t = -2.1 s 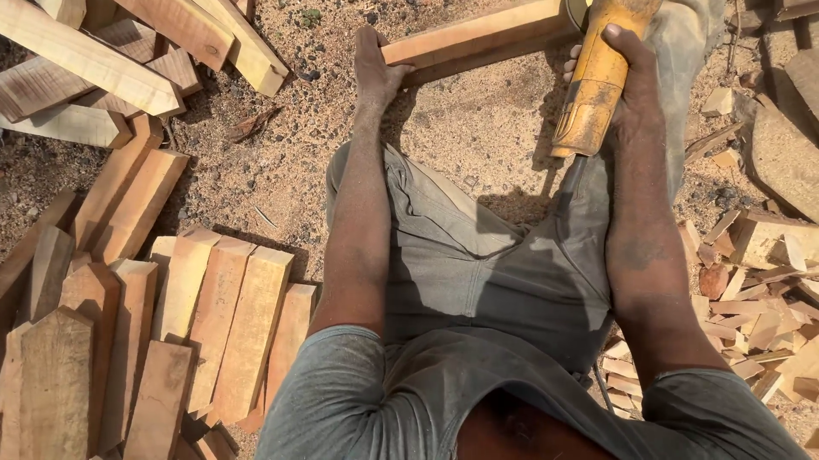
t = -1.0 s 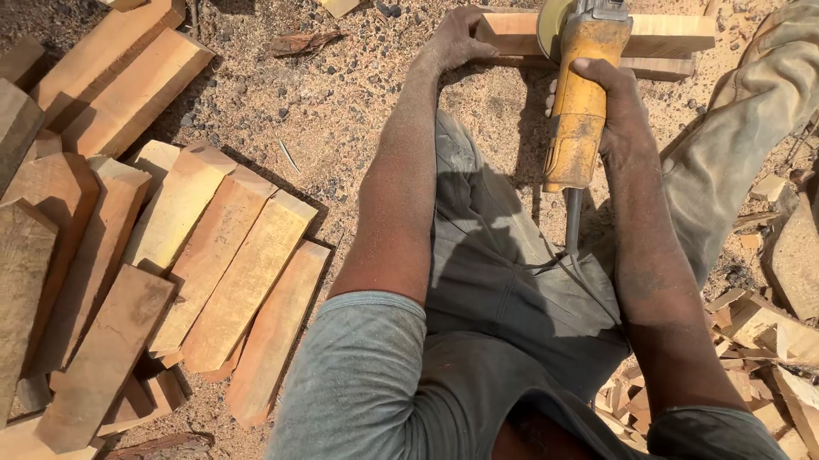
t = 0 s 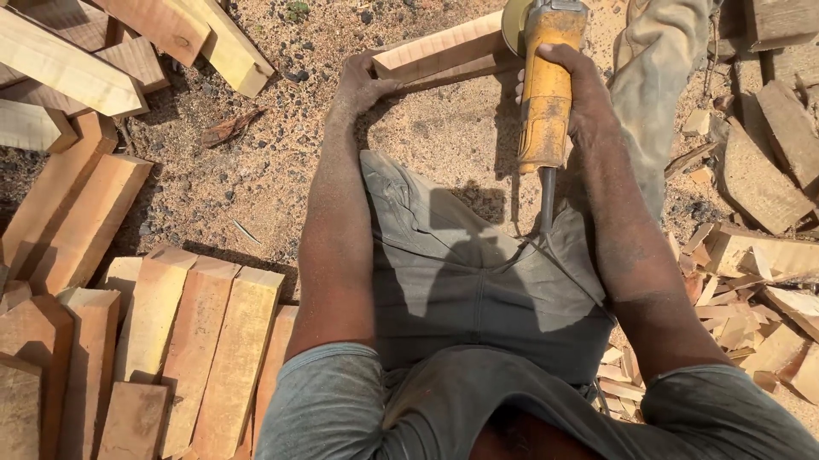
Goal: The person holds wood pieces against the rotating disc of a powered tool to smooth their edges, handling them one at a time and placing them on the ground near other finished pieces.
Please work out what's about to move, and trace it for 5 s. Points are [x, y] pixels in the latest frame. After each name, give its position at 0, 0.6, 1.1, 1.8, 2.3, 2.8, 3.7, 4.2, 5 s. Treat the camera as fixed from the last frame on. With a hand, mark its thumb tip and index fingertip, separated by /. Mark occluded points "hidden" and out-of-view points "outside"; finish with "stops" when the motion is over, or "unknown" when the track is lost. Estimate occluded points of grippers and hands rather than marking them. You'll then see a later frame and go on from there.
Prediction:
yellow angle grinder: [548, 79] [610, 77] [553, 88] [533, 85] [497, 109] [575, 94] [577, 114] [589, 88] [504, 85]
pale pointed plank with pink streaks: [461, 45] [446, 32] [473, 54] [463, 59] [440, 64] [453, 54] [468, 87] [460, 77] [445, 56]
left hand: [398, 87]/[387, 55] [370, 89]/[370, 41] [406, 107]/[383, 45] [393, 92]/[391, 43] [396, 94]/[394, 47] [408, 89]/[391, 26] [444, 110]/[423, 57] [424, 83]/[435, 58] [382, 82]/[380, 41]
right hand: [545, 50]/[529, 59] [625, 45]/[599, 44] [545, 69]/[537, 63] [534, 44]/[518, 48] [486, 89]/[479, 91] [588, 53]/[570, 53] [590, 61]/[569, 66] [599, 52]/[575, 54] [494, 63]/[486, 67]

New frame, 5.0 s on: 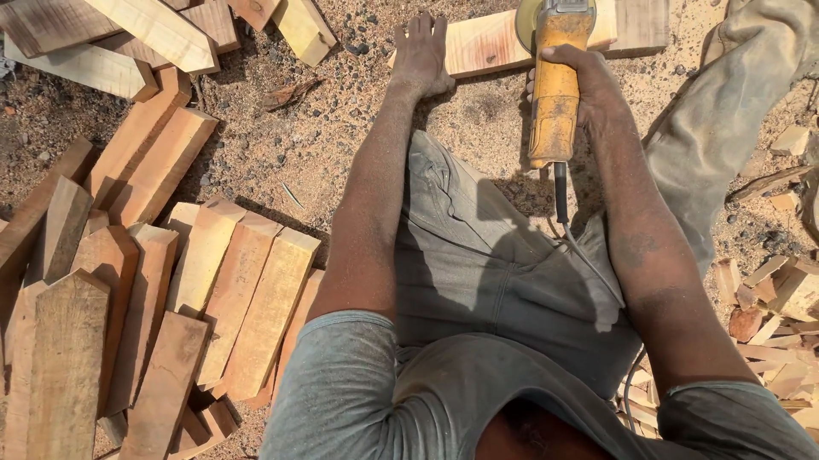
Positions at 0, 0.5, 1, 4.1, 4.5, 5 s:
yellow angle grinder: [558, 79] [602, 71] [554, 89] hidden [674, 111] [621, 101]
pale pointed plank with pink streaks: [505, 41] [510, 37] [504, 31] hidden [149, 16] [149, 16]
yellowish pointed plank: [271, 314] [271, 314] [271, 314] [290, 233] [532, 47] [529, 44]
left hand: [436, 62]/[440, 18] [449, 71]/[441, 16] [448, 75]/[437, 17] [309, 299]/[244, 287] [489, 64]/[489, 27] [460, 77]/[455, 37]
right hand: [550, 55]/[543, 57] [601, 34]/[587, 36] [543, 74]/[539, 78] unknown

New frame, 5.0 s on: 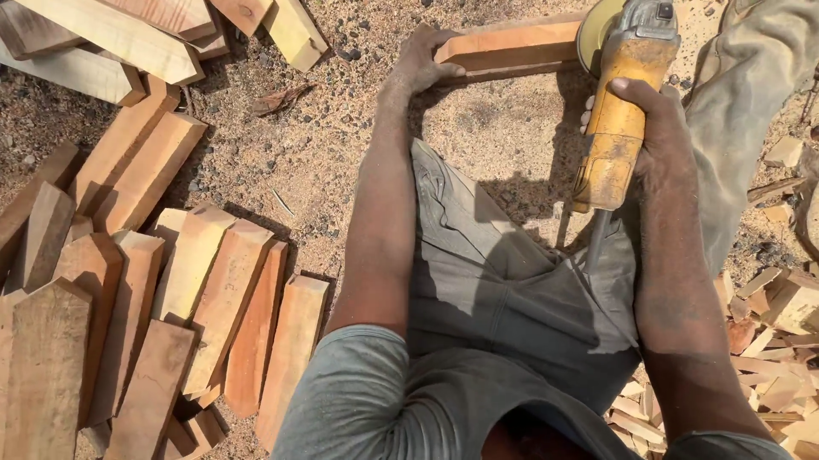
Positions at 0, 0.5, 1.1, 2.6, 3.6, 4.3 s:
yellow angle grinder: [623, 105] [509, 95] [585, 90] [517, 93] [599, 118] [588, 84]
yellowish pointed plank: [531, 45] [566, 30] [519, 39] [483, 53] [483, 61] [495, 43]
left hand: [462, 76]/[457, 36] [468, 65]/[463, 26] [447, 75]/[442, 37] [402, 28]/[408, 58] [404, 37]/[409, 60] [396, 33]/[401, 60]
right hand: [619, 87]/[607, 83] [496, 79]/[494, 81] [577, 61]/[567, 69] [507, 66]/[505, 71] [603, 77]/[585, 80] [585, 54]/[575, 60]

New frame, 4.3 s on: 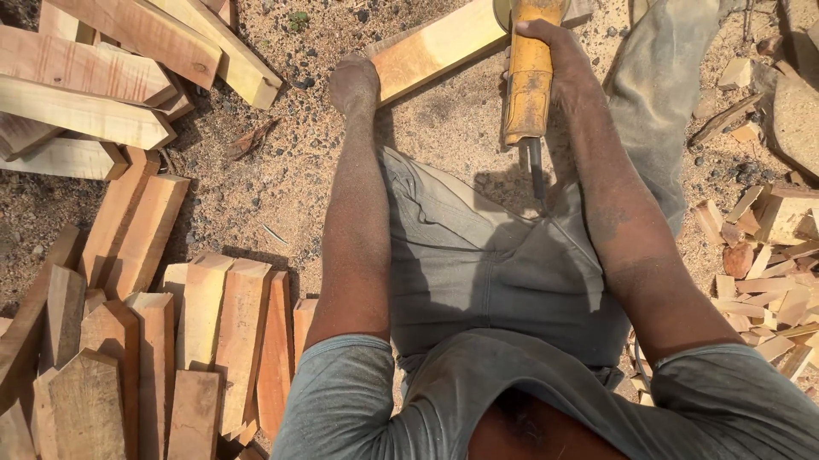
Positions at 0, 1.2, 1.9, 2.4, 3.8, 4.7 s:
yellow angle grinder: [532, 61] [555, 75] [514, 70] [512, 96] [589, 63] [511, 68]
yellowish pointed plank: [442, 46] hidden [449, 43] [448, 50] [460, 16] [454, 24]
right hand: [521, 35]/[516, 43] [551, 39]/[543, 34] [502, 40]/[494, 45] [501, 77]/[496, 78] [590, 30]/[579, 29] [496, 47]/[490, 50]

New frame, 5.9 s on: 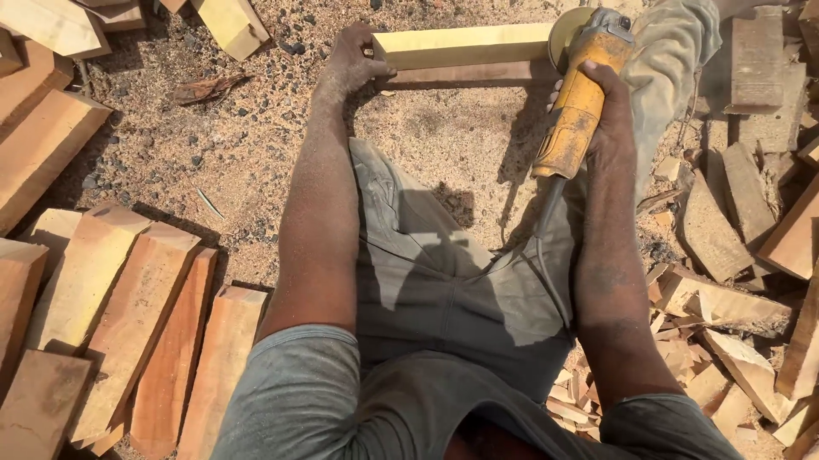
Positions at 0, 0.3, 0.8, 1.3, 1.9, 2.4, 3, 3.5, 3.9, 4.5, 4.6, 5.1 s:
yellow angle grinder: [584, 96] [603, 113] [550, 104] [500, 96] [498, 110] [575, 99] [552, 97] [592, 121] [558, 118] [501, 101] [494, 100] [546, 103]
yellowish pointed plank: [480, 47] [470, 55] [469, 48] [462, 53] [461, 48] [465, 41] [458, 44] [482, 77] [454, 53] [452, 52] [452, 53] [459, 50]
left hand: [391, 72]/[382, 43] [385, 67]/[393, 32] [404, 78]/[397, 2] [405, 76]/[396, 15] [408, 82]/[399, 20] [398, 56]/[391, 15] [426, 89]/[389, 21] [452, 109]/[476, 38] [430, 97]/[405, 26] [389, 92]/[384, 30] [387, 93]/[383, 30] [385, 90]/[377, 34]
right hand: [586, 68]/[566, 72] [614, 82]/[593, 81] [552, 76]/[538, 76] [499, 70]/[488, 75] [495, 95]/[486, 100] [577, 74]/[559, 79] [556, 69]/[540, 71] [604, 104]/[578, 108] [569, 92]/[549, 91] [498, 75]/[486, 79] [490, 75]/[479, 81] [545, 76]/[532, 79]

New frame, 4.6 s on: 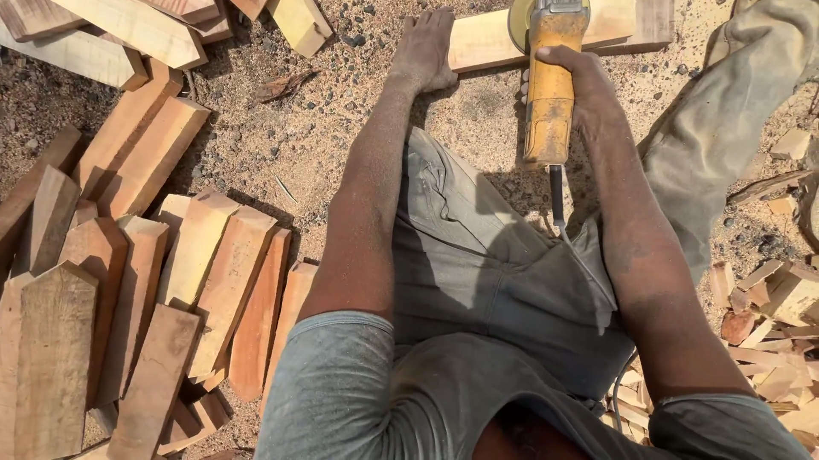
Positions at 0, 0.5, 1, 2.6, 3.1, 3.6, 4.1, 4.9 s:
yellow angle grinder: [553, 79] [612, 81] [612, 84] hidden hidden [676, 161] [694, 88] [560, 71]
yellowish pointed plank: [518, 33] [526, 29] [528, 18] hidden hidden hidden outside outside
orange-tan pointed plank: [232, 291] [232, 291] [232, 291] [232, 291] [191, 321] [315, 107] outside [563, 2]
left hand: [448, 76]/[446, 12] [446, 73]/[441, 17] [447, 52]/[445, 11] [252, 194]/[209, 183] [232, 246]/[216, 226] [233, 57]/[223, 54] [444, 24]/outside [472, 35]/outside
right hand: [548, 52]/[539, 59] [612, 51]/[600, 55] [610, 58]/[595, 64] unknown

